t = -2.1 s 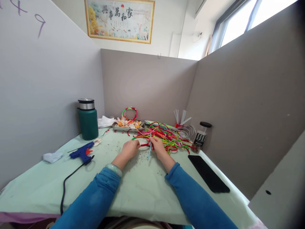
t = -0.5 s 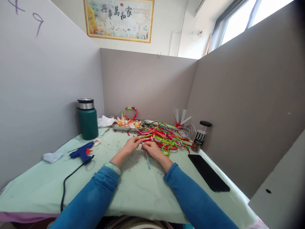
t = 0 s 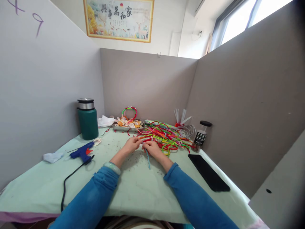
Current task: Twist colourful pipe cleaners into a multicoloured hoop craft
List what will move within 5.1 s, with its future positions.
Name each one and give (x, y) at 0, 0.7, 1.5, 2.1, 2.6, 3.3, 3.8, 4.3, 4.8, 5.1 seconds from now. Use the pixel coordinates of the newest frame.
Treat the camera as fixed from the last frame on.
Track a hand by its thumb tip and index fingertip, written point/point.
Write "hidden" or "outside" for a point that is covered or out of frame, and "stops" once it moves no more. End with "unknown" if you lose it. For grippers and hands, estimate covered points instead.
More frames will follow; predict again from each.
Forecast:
right hand: (144, 146)/(142, 149) (144, 142)/(143, 141) (145, 143)/(141, 142) (145, 143)/(143, 141) (146, 141)/(143, 140) (146, 142)/(144, 142) (145, 143)/(144, 144) (145, 145)/(144, 146) (144, 147)/(142, 147) (144, 147)/(142, 148)

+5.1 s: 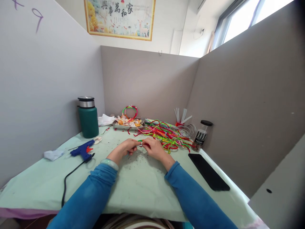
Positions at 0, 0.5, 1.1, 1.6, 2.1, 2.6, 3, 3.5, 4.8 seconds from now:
left hand: (145, 142)/(139, 146) (144, 143)/(140, 148) (143, 143)/(145, 142) (142, 140)/(142, 143) (142, 139)/(141, 141) (143, 138)/(143, 140) stops
right hand: (144, 145)/(142, 147) (144, 146)/(143, 147) (147, 142)/(146, 141) (145, 143)/(143, 144) (145, 139)/(145, 140) (142, 141)/(142, 147) (143, 141)/(144, 144) (144, 141)/(143, 138) (145, 140)/(143, 140)

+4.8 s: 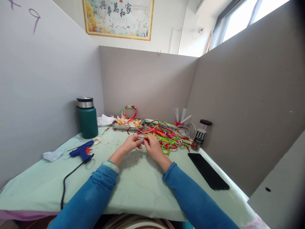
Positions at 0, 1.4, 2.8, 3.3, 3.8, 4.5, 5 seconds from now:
left hand: (144, 142)/(144, 140) (143, 145)/(140, 150) (144, 143)/(142, 144) (143, 146)/(141, 147) (144, 147)/(140, 148) (142, 143)/(139, 146) (139, 141)/(137, 143)

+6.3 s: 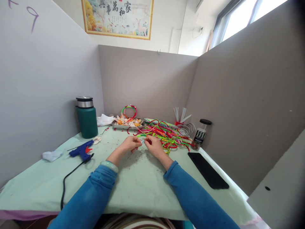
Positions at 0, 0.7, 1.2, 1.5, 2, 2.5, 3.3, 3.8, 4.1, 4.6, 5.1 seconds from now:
left hand: (144, 145)/(141, 145) (144, 145)/(140, 147) (142, 142)/(137, 146) (142, 140)/(137, 145) (144, 140)/(140, 143) (144, 143)/(141, 146) (143, 143)/(139, 146) (139, 141)/(136, 146) (139, 140)/(137, 143) (143, 140)/(141, 144) (146, 139)/(142, 144)

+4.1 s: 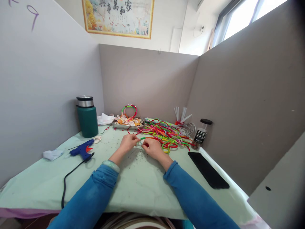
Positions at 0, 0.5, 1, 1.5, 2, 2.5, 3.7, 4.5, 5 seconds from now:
left hand: (140, 139)/(138, 142) (144, 140)/(141, 143) (146, 138)/(143, 144) (146, 140)/(143, 142) (145, 140)/(143, 142) (145, 142)/(142, 144) (142, 139)/(139, 142) (141, 141)/(140, 145) (143, 143)/(142, 145)
right hand: (143, 146)/(144, 146) (147, 141)/(146, 143) (146, 142)/(145, 144) (145, 141)/(144, 141) (146, 140)/(144, 139) (146, 139)/(146, 141) (144, 143)/(144, 145) stops

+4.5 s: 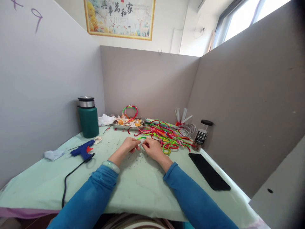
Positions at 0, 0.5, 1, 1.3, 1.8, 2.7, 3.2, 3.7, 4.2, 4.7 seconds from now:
left hand: (141, 142)/(140, 146) (143, 143)/(143, 145) (144, 139)/(140, 146) (144, 140)/(144, 141) (143, 139)/(142, 144) (143, 144)/(144, 143) (142, 142)/(140, 146) (142, 144)/(141, 142) stops

